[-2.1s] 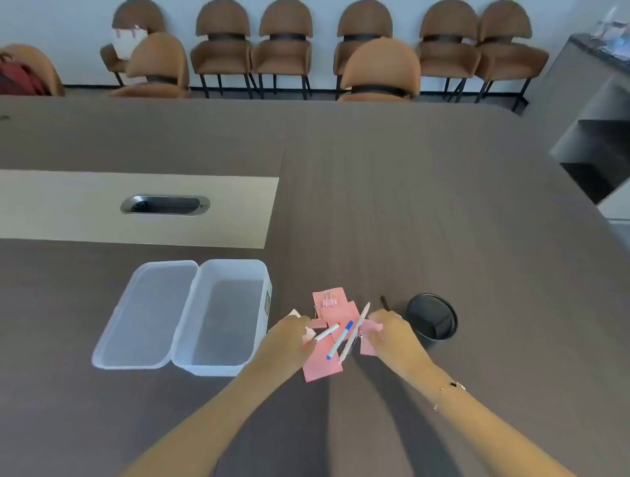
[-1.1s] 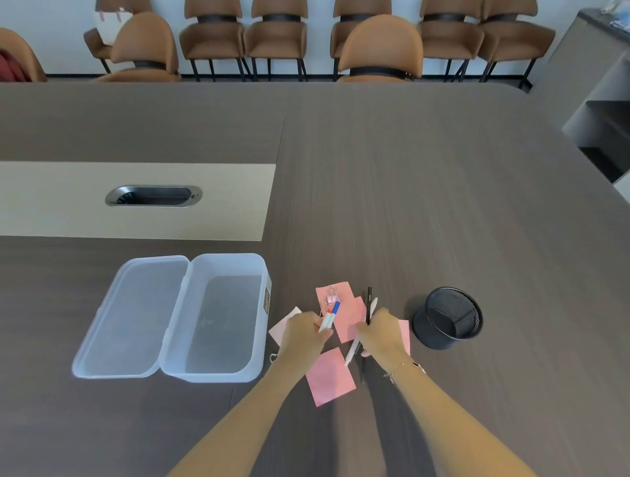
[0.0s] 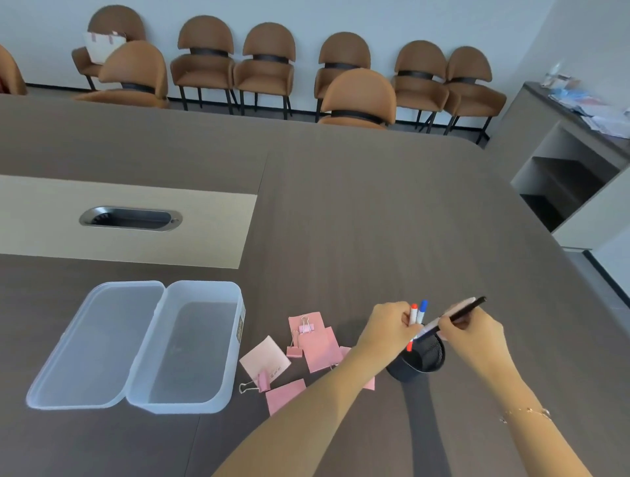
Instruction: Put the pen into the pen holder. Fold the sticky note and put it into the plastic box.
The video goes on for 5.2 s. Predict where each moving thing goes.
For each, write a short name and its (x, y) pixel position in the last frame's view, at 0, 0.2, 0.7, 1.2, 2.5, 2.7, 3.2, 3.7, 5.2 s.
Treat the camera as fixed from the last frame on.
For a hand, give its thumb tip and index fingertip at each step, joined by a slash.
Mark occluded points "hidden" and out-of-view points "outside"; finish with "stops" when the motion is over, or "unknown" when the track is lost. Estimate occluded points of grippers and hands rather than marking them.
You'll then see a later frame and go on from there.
red- and blue-capped white markers: (416, 321) (411, 340) (405, 348) (399, 356) stops
white pen and black pen: (450, 317) (421, 347) (413, 337) stops
pink sticky notes: (319, 348) (319, 348) (319, 348) (319, 348) (317, 347) (316, 346) (336, 326) (303, 325) (216, 291)
left hand: (416, 325)/(410, 329) (409, 341)/(402, 342) (320, 319)/(323, 313) (268, 358)/(260, 333) (298, 399)/(288, 374) (298, 399)/(290, 373) (300, 348)/(294, 342) (309, 316)/(310, 308) (196, 283)/(202, 280)
right hand: (448, 321)/(444, 324) (423, 344)/(425, 354) (387, 321)/(380, 307) (349, 373)/(359, 346) (315, 346)/(345, 336) (315, 346)/(344, 338) (353, 326)/(353, 321) (315, 327)/(322, 324) (243, 283)/(241, 286)

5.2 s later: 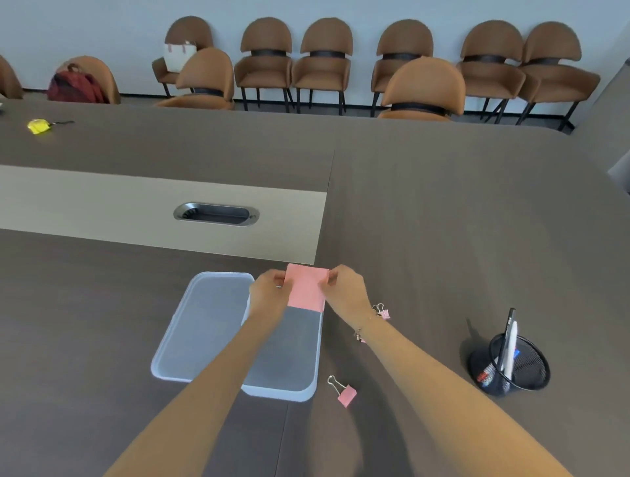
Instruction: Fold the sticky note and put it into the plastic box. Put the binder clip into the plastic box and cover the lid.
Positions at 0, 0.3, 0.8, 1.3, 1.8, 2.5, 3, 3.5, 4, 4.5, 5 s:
pink sticky notes: (306, 287) (281, 302) (292, 311) stops
pink binder clip: (345, 394) (345, 394) (345, 394) hidden hidden hidden hidden (278, 374) stops
pink binder clip: (416, 377) (416, 377) (411, 378) (407, 380) (400, 347) hidden hidden hidden (301, 352) stops
pink binder clip: (360, 337) (360, 337) (360, 337) (360, 337) (360, 337) (373, 320) (289, 316) (275, 335) (262, 353) (262, 353) hidden
pink binder clip: (383, 313) (383, 313) (383, 313) (383, 313) (383, 313) (382, 302) (310, 290) (292, 357) (288, 339) (288, 339) hidden
translucent plastic box lid: (202, 325) (202, 325) (202, 325) (202, 325) (202, 325) (202, 325) (202, 325) (202, 325) (202, 325) (207, 321) (265, 318)
left hand: (287, 278)/(292, 276) (262, 305)/(263, 309) (276, 296)/(279, 281) (357, 397)/(350, 359) (347, 348)/(353, 341) (370, 332)/(363, 334) (286, 326)/(282, 331) (279, 364)/(278, 361) (217, 310)/(204, 291) (186, 310)/(161, 317) (262, 277)/(259, 295)
right hand: (330, 281)/(327, 284) (296, 309)/(301, 290) (314, 292)/(304, 276) (403, 381)/(408, 360) (406, 350)/(403, 338) (382, 309)/(382, 309) (311, 299)/(310, 300) (297, 346)/(300, 342) (314, 321)/(312, 293) (314, 327)/(316, 321) (322, 302)/(314, 329)

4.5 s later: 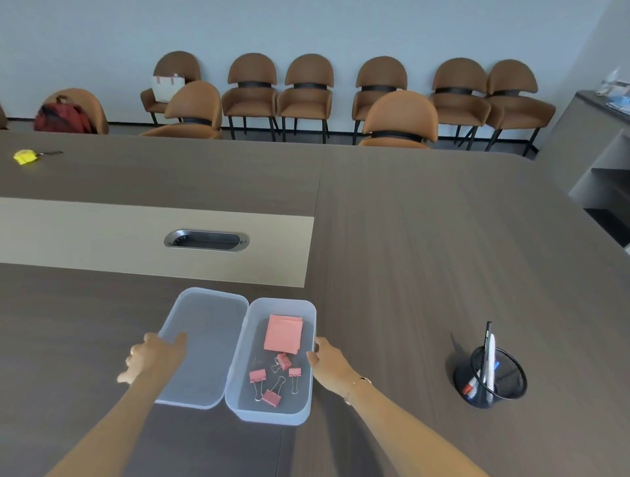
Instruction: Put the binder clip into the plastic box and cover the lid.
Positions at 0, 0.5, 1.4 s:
translucent plastic box lid: (202, 347) (260, 341) (280, 354)
left hand: (181, 336)/(154, 345) (257, 301)/(254, 318) (295, 373)/(263, 318)
right hand: (307, 348)/(309, 342) (314, 324)/(308, 351) (314, 355)/(318, 364)

